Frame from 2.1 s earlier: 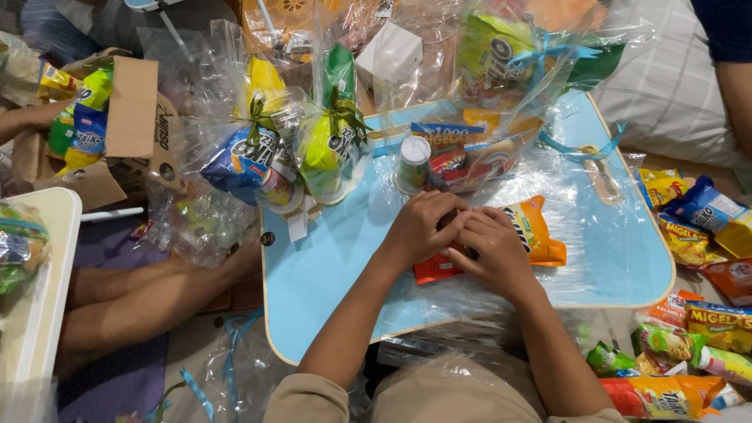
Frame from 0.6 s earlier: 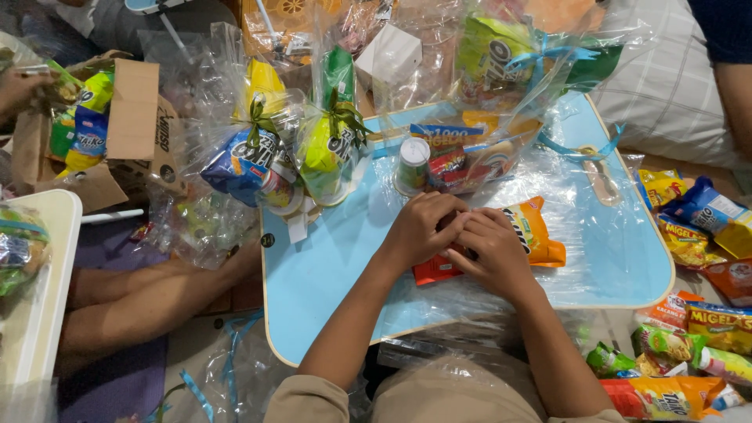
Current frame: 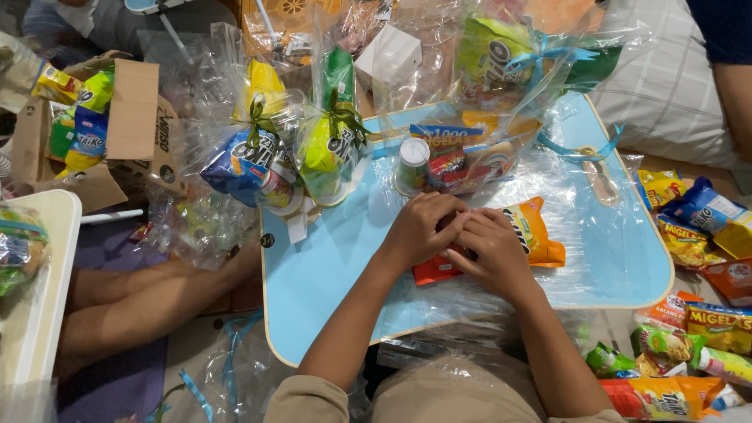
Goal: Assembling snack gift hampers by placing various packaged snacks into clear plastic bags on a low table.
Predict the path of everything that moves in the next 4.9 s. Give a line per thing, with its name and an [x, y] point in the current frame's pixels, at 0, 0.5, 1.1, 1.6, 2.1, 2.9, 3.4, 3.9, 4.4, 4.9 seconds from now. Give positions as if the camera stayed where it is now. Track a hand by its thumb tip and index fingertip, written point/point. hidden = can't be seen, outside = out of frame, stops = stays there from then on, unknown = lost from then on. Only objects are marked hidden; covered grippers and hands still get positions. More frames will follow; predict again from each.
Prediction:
right hand: [443, 248]/[449, 241] [442, 247]/[450, 242] [442, 248]/[452, 245] [442, 247]/[452, 246] [442, 247]/[452, 246] [440, 248]/[452, 247] [516, 223]/[501, 218] [482, 224]/[478, 220] stops

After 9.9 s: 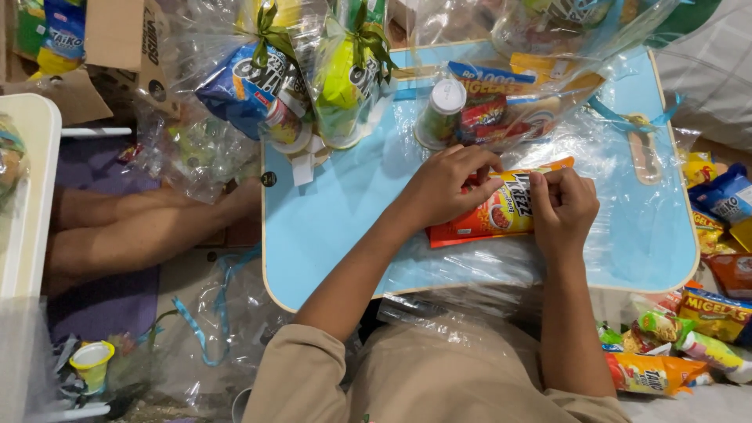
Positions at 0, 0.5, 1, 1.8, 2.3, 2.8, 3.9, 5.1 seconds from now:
orange Taiko Krezz snack packet: [503, 206] [503, 205] [504, 204] [503, 204] [504, 205] [503, 207] [503, 210] [487, 211]
left hand: [497, 183]/[496, 171] [499, 188]/[500, 173] [500, 189]/[500, 173] [498, 185]/[499, 170] [496, 186]/[499, 172] [497, 184]/[500, 171] [496, 188]/[498, 174] [368, 350]/[360, 359]
right hand: [536, 169]/[539, 189] [536, 169]/[539, 189] [539, 169]/[541, 188] [539, 169]/[540, 187] [538, 169]/[540, 186] [537, 170]/[538, 187] [533, 191]/[530, 188] [691, 223]/[680, 230]

